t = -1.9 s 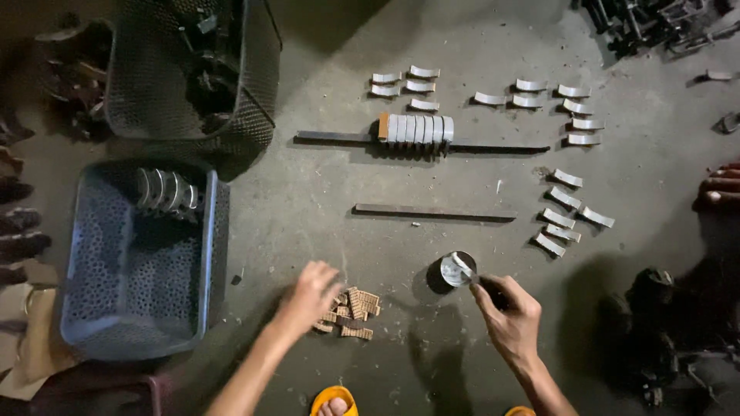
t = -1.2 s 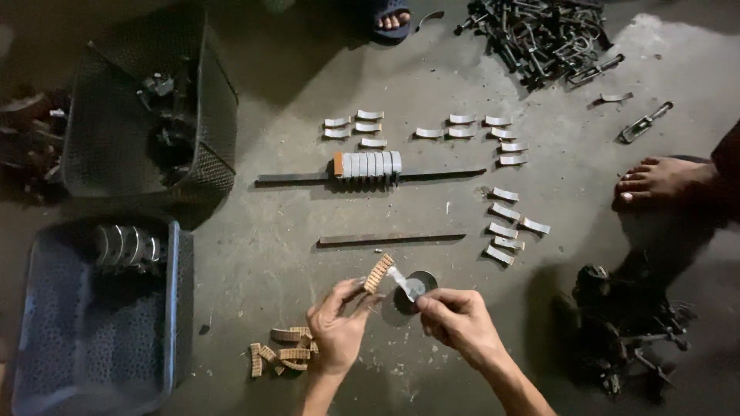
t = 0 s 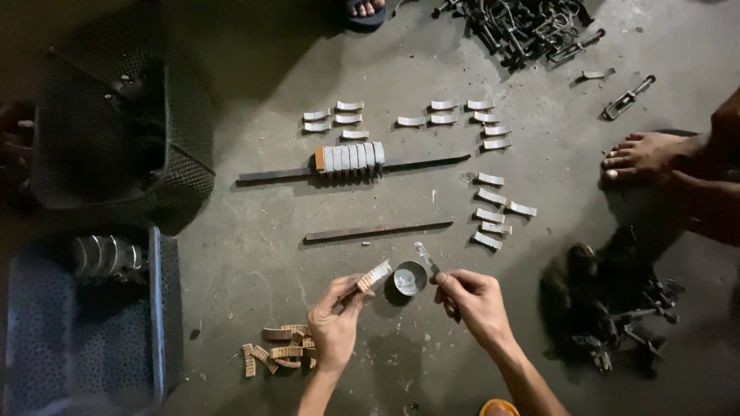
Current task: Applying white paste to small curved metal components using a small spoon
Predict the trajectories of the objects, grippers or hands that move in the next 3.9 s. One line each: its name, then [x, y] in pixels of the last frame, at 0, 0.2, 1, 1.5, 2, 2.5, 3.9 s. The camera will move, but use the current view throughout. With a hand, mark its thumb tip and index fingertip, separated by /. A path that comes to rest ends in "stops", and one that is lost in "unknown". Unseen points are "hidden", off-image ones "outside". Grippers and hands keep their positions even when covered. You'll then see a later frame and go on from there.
small metal spoon: [429, 261] [423, 286] [406, 290] [432, 253] [398, 248] [388, 277] [415, 271]
curved tan ribbed lining piece: [373, 275] [371, 274] [383, 282] [376, 285] [387, 286] [376, 268] [359, 266]
left hand: [369, 296]/[361, 279] [369, 293]/[361, 280] [386, 306]/[373, 302] [366, 300]/[363, 284] [383, 309]/[363, 274] [371, 294]/[363, 282] [354, 290]/[345, 277]
right hand: [440, 276]/[433, 289] [429, 292]/[423, 296] [415, 300]/[411, 298] [438, 276]/[433, 282] [401, 272]/[398, 270] [399, 291]/[393, 298] [429, 287]/[426, 283]

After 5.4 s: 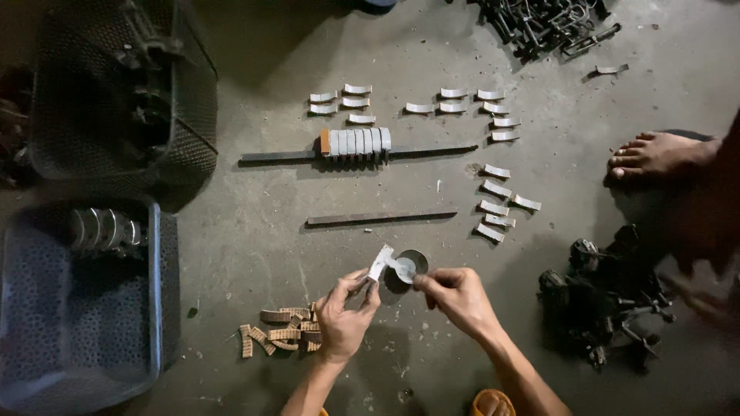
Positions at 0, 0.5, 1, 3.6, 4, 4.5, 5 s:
small metal spoon: [402, 272] [407, 266] [419, 285] hidden [474, 124] [474, 132] [477, 130]
curved tan ribbed lining piece: [379, 262] [384, 271] [353, 281] [349, 79] stops
row of paste-coated curved metal shoes: [355, 143] [355, 143] [355, 143] [355, 143] [338, 146] [354, 147] [422, 139]
left hand: [374, 289]/[364, 280] [378, 294]/[367, 289] [349, 310]/[339, 293] [319, 92]/[307, 95] [297, 125]/[292, 144] [321, 125]/[315, 143] [404, 117]/[384, 133]
right hand: [417, 280]/[415, 292] [421, 278]/[419, 281] [432, 304]/[425, 308] [484, 308]/[494, 286] [478, 135]/[474, 141] stops

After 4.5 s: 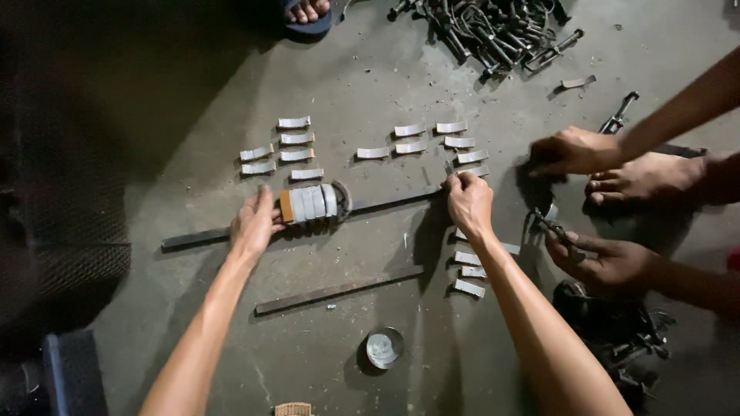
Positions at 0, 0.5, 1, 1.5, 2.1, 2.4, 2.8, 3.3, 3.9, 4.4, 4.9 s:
small metal spoon: [450, 170] [454, 168] [455, 210] [416, 350] [404, 340] [399, 363] [382, 357] [372, 361] [384, 345] [378, 342] [379, 354]
row of paste-coated curved metal shoes: [313, 203] [392, 186] [406, 184] stops
small round paste cup: [384, 348] [384, 348] [384, 348] [384, 348] [388, 346] [389, 359] [362, 348] stops
pile of tan ribbed lining pieces: [293, 409] [293, 409] [293, 409] [293, 409] [293, 409] [293, 409] [293, 409] [286, 405] [236, 359] stops
left hand: [270, 187]/[268, 200] [367, 170]/[348, 180] [366, 228]/[351, 214] [411, 366]/[369, 321] [380, 367]/[375, 316] [373, 382]/[377, 336] [356, 382]/[329, 341] outside/[244, 402] outside [100, 408]/[92, 402] [6, 390]/outside
right hand: [451, 178]/[447, 185] [455, 177]/[451, 182] [459, 227]/[454, 232] [437, 362]/[440, 360] [425, 345]/[427, 347] [418, 365]/[417, 370] [396, 373]/[401, 372] [387, 377]/[384, 365] [397, 363]/[395, 359] [393, 361]/[396, 348] [388, 371]/[388, 355]

